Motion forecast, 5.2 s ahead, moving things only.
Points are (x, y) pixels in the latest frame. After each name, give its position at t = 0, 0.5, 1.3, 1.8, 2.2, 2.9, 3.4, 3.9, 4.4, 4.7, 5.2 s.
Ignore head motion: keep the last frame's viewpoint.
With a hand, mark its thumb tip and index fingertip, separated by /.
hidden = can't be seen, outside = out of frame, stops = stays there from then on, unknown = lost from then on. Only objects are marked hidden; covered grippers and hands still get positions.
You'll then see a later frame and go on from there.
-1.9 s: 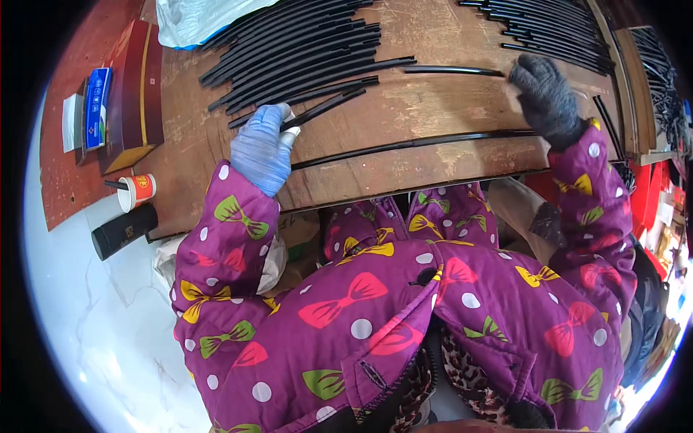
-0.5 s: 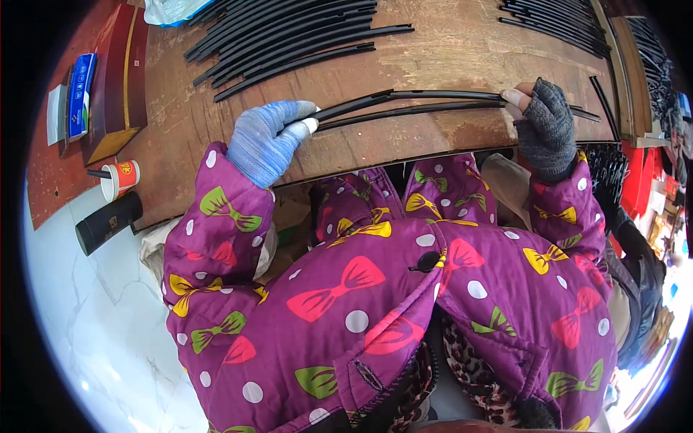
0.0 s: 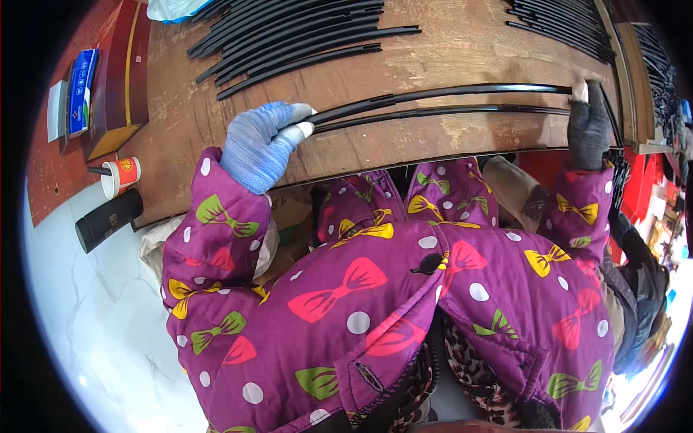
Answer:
matte black tube: (341, 111) (391, 114) (454, 95) (443, 110) (424, 103) (397, 103) (393, 75) stops
glossy black rod: (487, 88) (494, 100) (343, 108) (351, 126) (350, 115) (335, 116) hidden hidden hidden hidden hidden
matte black tube: hidden hidden hidden hidden hidden (297, 73) (312, 79) (321, 76) (335, 79) (338, 83) (346, 87)
glossy black rod: hidden hidden hidden hidden hidden hidden (542, 47) (501, 53) (496, 73) (489, 73) (471, 70)
left hand: (306, 130)/(307, 113) (329, 134)/(329, 121) (295, 122)/(295, 112) (296, 137)/(298, 133) (283, 135)/(288, 134) (272, 131)/(271, 121) (283, 95)/(280, 74) (284, 104)/(281, 88) (293, 104)/(291, 86) (300, 107)/(295, 86) (316, 111)/(316, 90)
right hand: (577, 87)/(578, 75) (569, 94)/(554, 85) (562, 99)/(548, 93) (560, 109)/(549, 101) (588, 109)/(580, 99) (575, 84)/(576, 70) (541, 50)/(527, 28) (510, 69)/(499, 42) (506, 84)/(489, 59) (509, 89)/(489, 64) (497, 77)/(481, 55)

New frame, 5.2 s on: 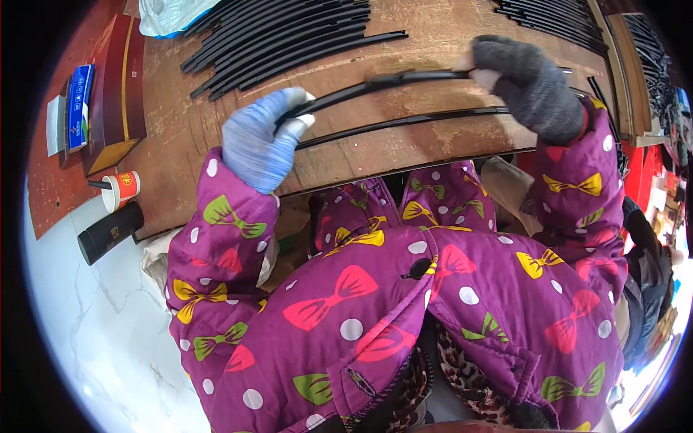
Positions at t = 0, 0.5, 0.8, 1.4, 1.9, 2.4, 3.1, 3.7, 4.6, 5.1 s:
matte black tube: (338, 96) (336, 90) (364, 105) (345, 109) (406, 106) (432, 103) (423, 112) (390, 69) stops
glossy black rod: (460, 74) (477, 74) (434, 93) (485, 76) (488, 94) (326, 133) (333, 138) hidden hidden hidden
matte black tube: hidden hidden hidden hidden hidden hidden hidden (342, 48) (352, 75) (355, 84)
left hand: (308, 121)/(307, 100) (293, 122)/(294, 100) (323, 126)/(330, 105) (298, 135)/(303, 117) (322, 136)/(327, 117) (293, 140)/(292, 132) (268, 157)/(269, 151) (304, 80)/(303, 65) (299, 106)/(304, 88) (304, 113)/(305, 89)
right hand: (487, 79)/(469, 58) (499, 84)/(491, 63) (465, 93)/(449, 72) (581, 68)/(565, 57) (529, 88)/(515, 79) (552, 103)/(541, 90) (587, 111)/(581, 100) (576, 58)/(575, 45) (504, 79)/(493, 54) (517, 86)/(491, 61)

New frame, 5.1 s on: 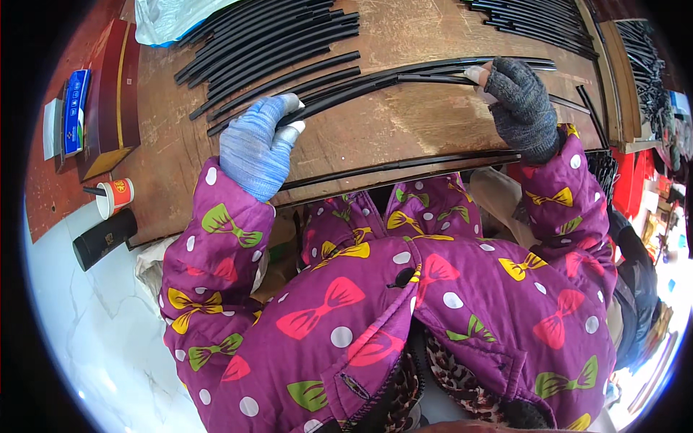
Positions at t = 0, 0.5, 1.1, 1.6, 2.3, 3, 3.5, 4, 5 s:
matte black tube: (341, 97) (343, 118) (343, 117) (329, 126) (383, 131) (439, 116) (431, 123) (416, 128) (381, 131)
glossy black rod: (476, 81) (476, 99) (474, 98) (471, 87) (401, 109) (323, 143) (329, 144) (310, 149) hidden
left hand: (293, 125)/(294, 102) (305, 140)/(302, 123) (301, 142)/(300, 124) (284, 151)/(286, 134) (333, 147)/(338, 128) (285, 160)/(282, 151) (281, 160)/(280, 154) (251, 167)/(251, 165) (273, 98)/(271, 80)
right hand: (500, 95)/(473, 72) (487, 109)/(472, 89) (488, 112)/(473, 92) (562, 70)/(568, 51) (445, 122)/(429, 113) (535, 101)/(523, 99) (552, 111)/(547, 105) (589, 121)/(585, 113) (558, 66)/(552, 52)

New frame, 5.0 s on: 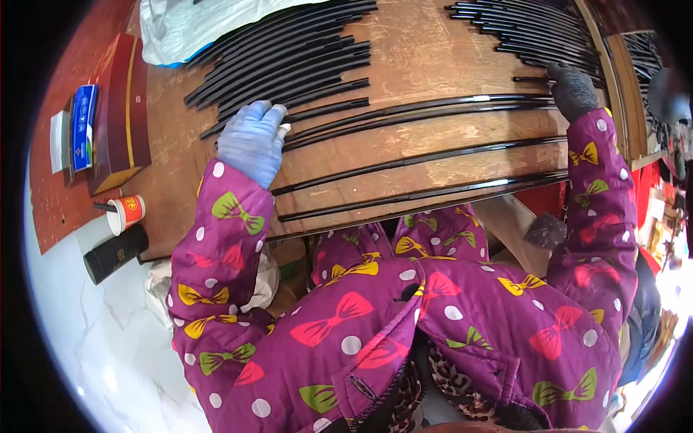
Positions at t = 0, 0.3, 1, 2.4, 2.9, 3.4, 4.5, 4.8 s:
matte black tube: (309, 114) (312, 107) (340, 124) (352, 150) (392, 152) (416, 142) (413, 143) (406, 138)
glossy black rod: (547, 80) (534, 67) (472, 108) (475, 123) (458, 145) (317, 171) (325, 170) (326, 161)
left hand: (281, 126)/(279, 108) (274, 129)/(270, 108) (298, 151)/(299, 137) (298, 178)/(306, 160) (313, 179)/(317, 160) (285, 183)/(284, 172) (284, 177)/(283, 165) (255, 176)/(259, 170)
right hand: (559, 82)/(552, 69) (543, 79)/(526, 52) (486, 116)/(479, 99) (550, 105)/(534, 100) (487, 134)/(473, 130) (536, 118)/(518, 113) (532, 119)/(521, 120) (578, 121)/(571, 115)

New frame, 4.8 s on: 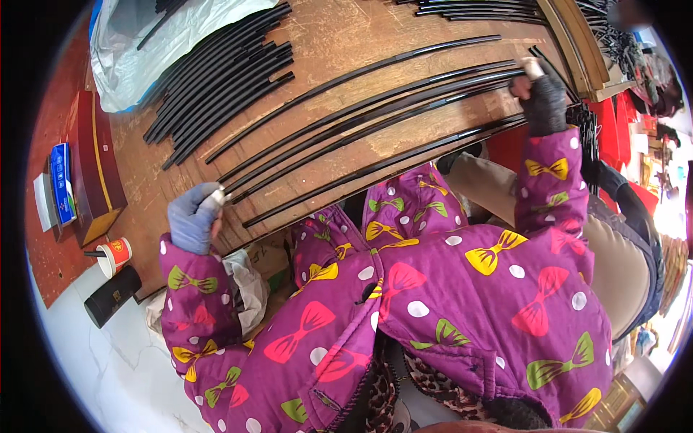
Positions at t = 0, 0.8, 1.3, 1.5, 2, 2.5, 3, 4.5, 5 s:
matte black tube: (349, 124) (336, 136) (336, 136) (336, 136) hidden hidden hidden hidden hidden
matte black tube: (227, 116) (245, 110) (257, 122) (271, 125) (304, 130) (329, 118) (331, 127) (352, 115) (369, 120)
glossy black rod: hidden (490, 25) (412, 55) (407, 76) (361, 104) (420, 82) (258, 172) (264, 165) (268, 166)
left hand: (216, 194)/(219, 188) (222, 136)/(215, 120) (225, 155)/(217, 141) (235, 162)/(233, 146) (251, 166)/(253, 149) (254, 173)/(256, 155) (246, 182)/(241, 168) (231, 185)/(231, 175) (215, 195)/(216, 190)
right hand: (531, 66)/(523, 62) (499, 26)/(489, 14) (431, 63)/(410, 45) (415, 84)/(404, 65) (391, 94)/(373, 82) (476, 61)/(461, 59) (474, 68)/(455, 66) (498, 61)/(491, 57) (550, 68)/(542, 64)

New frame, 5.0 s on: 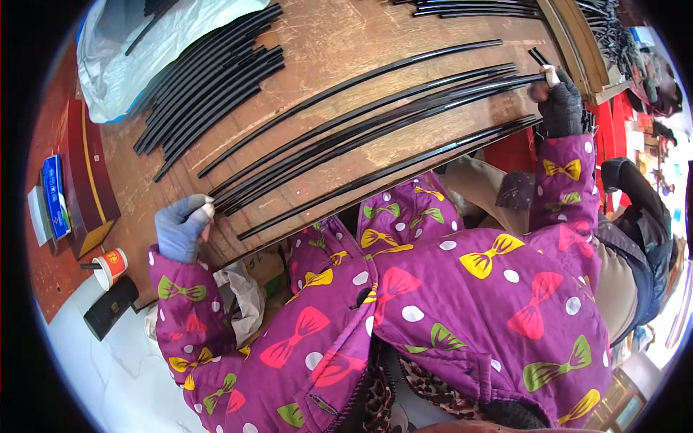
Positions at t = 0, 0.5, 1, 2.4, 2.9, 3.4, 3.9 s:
matte black tube: (363, 127) (336, 176) stops
matte black tube: hidden hidden (237, 129) (273, 151) (274, 154) (273, 161) (291, 159)
glossy black rod: hidden hidden (421, 36) (407, 99) (398, 105) (400, 97) (396, 112)
left hand: (208, 207)/(209, 201) (195, 162)/(190, 152) (216, 155)/(210, 135) (239, 179)/(241, 165) (239, 182)/(242, 167) (238, 190)/(240, 173) (239, 194)/(243, 176)
right hand: (549, 70)/(540, 66) (492, 26)/(489, 13) (442, 44)/(418, 24) (426, 106)/(412, 90) (418, 110)/(401, 97) (488, 54)/(498, 35) (488, 84)/(468, 83)

